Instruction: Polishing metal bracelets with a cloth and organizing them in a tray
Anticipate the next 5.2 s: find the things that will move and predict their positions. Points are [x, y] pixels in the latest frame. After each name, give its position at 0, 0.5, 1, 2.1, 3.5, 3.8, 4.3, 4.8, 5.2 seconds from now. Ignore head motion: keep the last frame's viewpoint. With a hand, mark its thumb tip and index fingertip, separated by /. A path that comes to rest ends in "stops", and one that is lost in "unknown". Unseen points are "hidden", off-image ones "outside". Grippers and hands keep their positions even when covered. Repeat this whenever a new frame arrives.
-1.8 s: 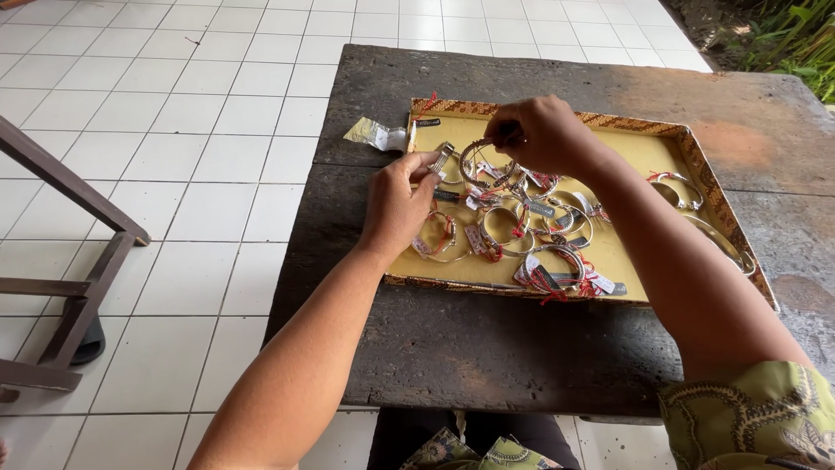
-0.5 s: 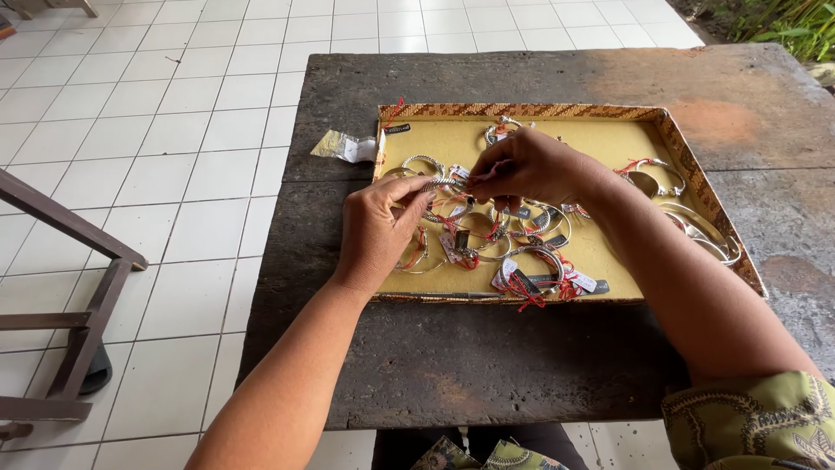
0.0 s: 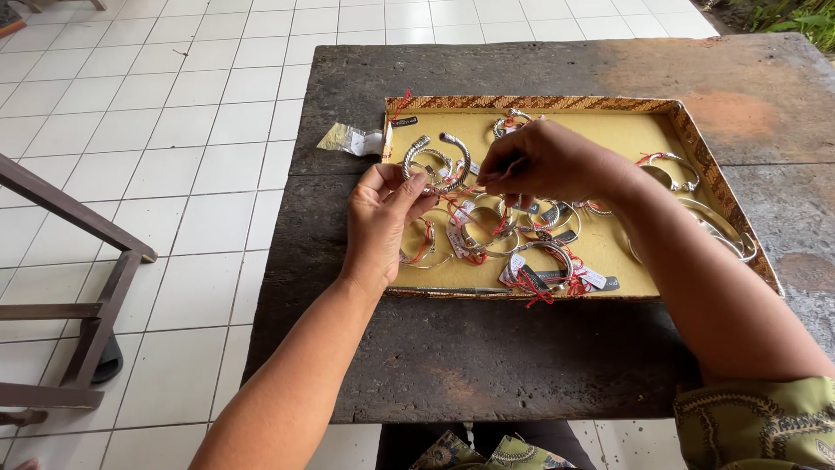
twisted silver cuff bracelet: [436, 163] [435, 160] [426, 155] [413, 137] [415, 135] [412, 134] [395, 145] [417, 151] [405, 141]
maroon polishing cloth: [511, 166] [518, 140] [583, 74] [537, 128] [555, 105] [574, 80] [529, 133] [462, 187] [490, 166]
thin silver bangle with tags: hidden [469, 173] [497, 91] [470, 157] [470, 127] [498, 94] [479, 156] [480, 172] [481, 187]
left hand: [425, 171]/[414, 175] [438, 182]/[417, 182] [429, 180]/[413, 178] [415, 165]/[396, 166] [417, 170]/[392, 172] [412, 170]/[389, 170] [416, 166]/[395, 169] [433, 179]/[415, 181] [414, 166]/[401, 172]
right hand: [493, 192]/[484, 184] [492, 170]/[485, 156] [527, 86]/[540, 79] [502, 163]/[497, 146] [504, 127]/[505, 120] [526, 92]/[535, 81] [505, 153]/[498, 144] [452, 206]/[438, 190] [456, 186]/[452, 180]

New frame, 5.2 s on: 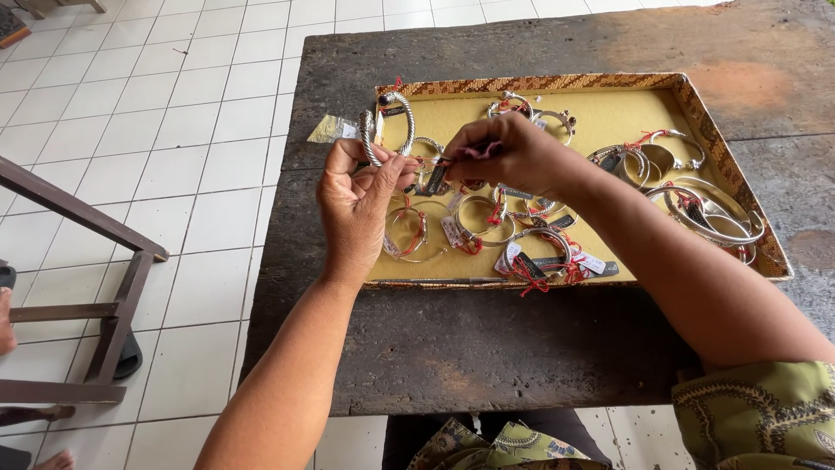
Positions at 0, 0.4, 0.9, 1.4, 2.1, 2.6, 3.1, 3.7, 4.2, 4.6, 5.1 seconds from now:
twisted silver cuff bracelet: [389, 129] [395, 136] [409, 146] [414, 164] [359, 132] [416, 162] [437, 178] [453, 213] [501, 233] [556, 240] [597, 217]
maroon polishing cloth: [480, 151] [485, 140] [489, 136] [522, 101] [531, 116] [504, 92] [480, 135] [451, 191] [525, 211] [550, 222] [583, 237]
thin silver bangle with tags: [471, 173] [472, 190] [477, 185] [480, 167] [501, 137] [468, 156] stops
left hand: [399, 154]/[387, 161] [405, 157]/[392, 163] [411, 162]/[404, 166] [449, 198]/[416, 184] [337, 143]/[362, 153] [380, 162]/[397, 186] [418, 172]/[448, 194] [419, 174]/[452, 205] [469, 209]/[489, 234] [548, 217]/[559, 226] [581, 216]/[583, 250]
right hand: [447, 174]/[442, 167] [447, 157]/[445, 160] [451, 156]/[449, 160] [480, 120]/[469, 119] [507, 155]/[502, 139] [484, 102]/[452, 78] [446, 182]/[466, 182] [418, 169]/[450, 218] [533, 171]/[496, 205] [575, 217]/[584, 216] [607, 214]/[604, 208]

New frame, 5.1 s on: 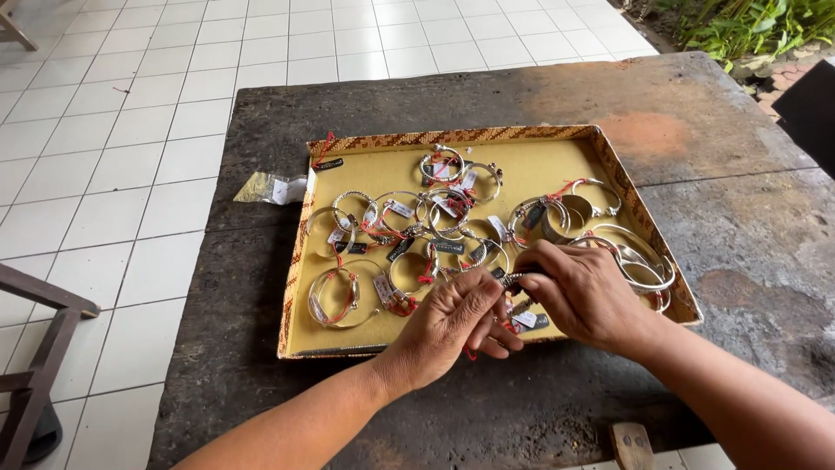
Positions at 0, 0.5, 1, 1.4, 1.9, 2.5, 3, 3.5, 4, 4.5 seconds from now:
twisted silver cuff bracelet: [511, 285] [514, 301] [514, 300] [512, 279] [509, 280] [505, 280] [508, 268] [511, 288] [510, 286] [518, 296]
maroon polishing cloth: [502, 303] [532, 312] [520, 261] [519, 274] [512, 271] [495, 276] [527, 271] [519, 255] [551, 269] [523, 275]
left hand: [495, 286]/[503, 317] [493, 300]/[507, 318] [506, 315]/[516, 331] [494, 289]/[515, 295] [514, 310]/[519, 321] [498, 301]/[508, 307] [489, 291]/[492, 269] [503, 303]/[505, 288] [482, 278]/[494, 267] [515, 323]/[514, 285]
right hand: [522, 280]/[522, 270] [524, 309]/[520, 297] [518, 289]/[510, 265] [519, 277]/[498, 270] [517, 278]/[487, 279] [504, 274]/[486, 260] [526, 248]/[514, 267] [516, 266]/[509, 235] [554, 243]/[520, 258] [529, 274]/[534, 268]

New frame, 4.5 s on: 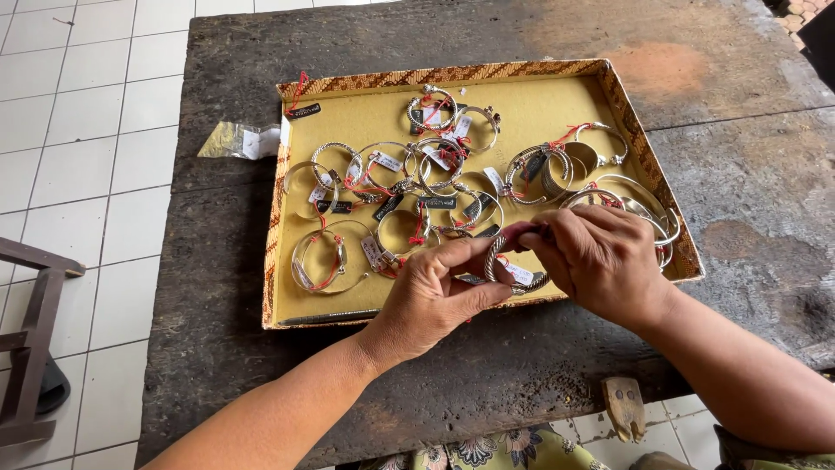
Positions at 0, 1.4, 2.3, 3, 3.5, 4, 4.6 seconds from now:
twisted silver cuff bracelet: [517, 258] [528, 239] [496, 269] [495, 268] [505, 261] [514, 254] [509, 247]
maroon polishing cloth: [522, 235] [545, 203] [502, 238] [528, 255] [509, 284] [534, 232] [545, 225]
left hand: [513, 288]/[511, 246] [485, 248]/[497, 231] [488, 250]/[497, 250] [488, 262]/[497, 255] [502, 274]/[500, 266] [490, 261]/[494, 256] [478, 249]/[489, 243]
right hand: [529, 235]/[534, 228] [540, 203]/[528, 201] [510, 232]/[492, 216] [529, 238]/[518, 282] [504, 243]/[511, 283] [521, 195]/[513, 245] [536, 214]/[513, 190]

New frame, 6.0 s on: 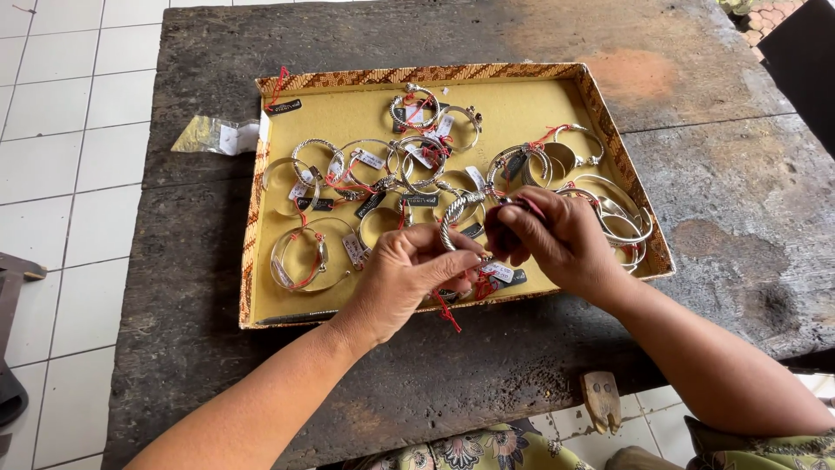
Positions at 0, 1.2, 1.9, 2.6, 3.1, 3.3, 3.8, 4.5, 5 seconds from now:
twisted silver cuff bracelet: [470, 225] [473, 221] [462, 213] [473, 218] [484, 235] [492, 235] [486, 230] [488, 227] [492, 234]
maroon polishing cloth: [514, 217] [472, 237] [496, 205] [523, 169] [515, 232] [520, 221] [498, 226] [511, 211] [506, 229]
left hand: [477, 257]/[478, 252] [471, 249]/[461, 241] [462, 228]/[456, 223] [457, 239]/[454, 230] [459, 231]/[474, 235] [468, 248]/[478, 247] [462, 235]/[476, 240] [460, 245]/[471, 239] [476, 250]/[481, 251]
right hand: [498, 213]/[495, 236] [494, 249]/[482, 243] [485, 240]/[470, 233] [549, 192]/[529, 163] [509, 249]/[511, 231] [510, 231]/[514, 209] [529, 206]/[488, 171] [538, 223]/[493, 179] [513, 240]/[499, 211]

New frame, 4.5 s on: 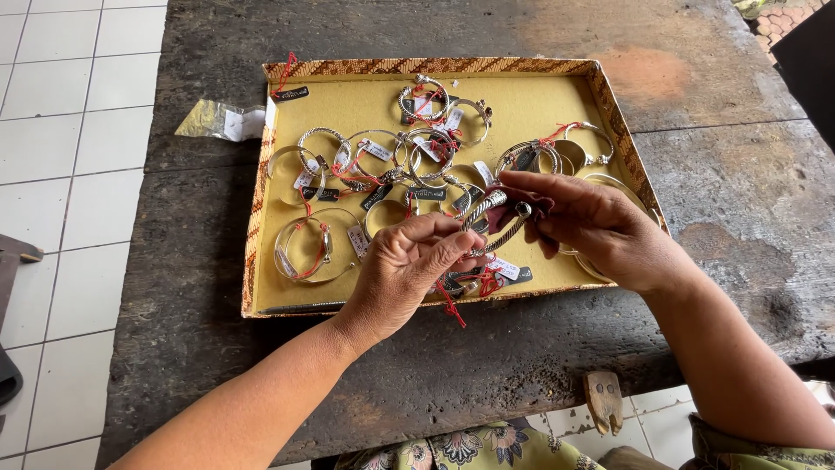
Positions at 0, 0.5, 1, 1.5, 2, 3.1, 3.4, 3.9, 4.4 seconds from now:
twisted silver cuff bracelet: [496, 225] [499, 232] [489, 241] [495, 233] [491, 230] [478, 262] [480, 252] [484, 260] [464, 282]
maroon polishing cloth: [519, 209] [514, 228] [530, 270] [530, 240] [519, 214] [519, 236] [514, 199] [489, 235] [473, 236]
left hand: [466, 242]/[477, 237] [483, 248]/[487, 249] [463, 223]/[482, 225] [461, 228]/[478, 231] [476, 260]/[485, 250] [489, 256]/[503, 234] [483, 243]/[501, 224] [503, 292]/[503, 240] [494, 264]/[493, 274]
right hand: [547, 222]/[503, 176] [520, 239]/[507, 209] [520, 263]/[497, 259] [536, 243]/[507, 230] [509, 221]/[501, 204] [490, 251]/[490, 209] [529, 206]/[504, 174] [485, 234]/[473, 218] [493, 263]/[477, 238]

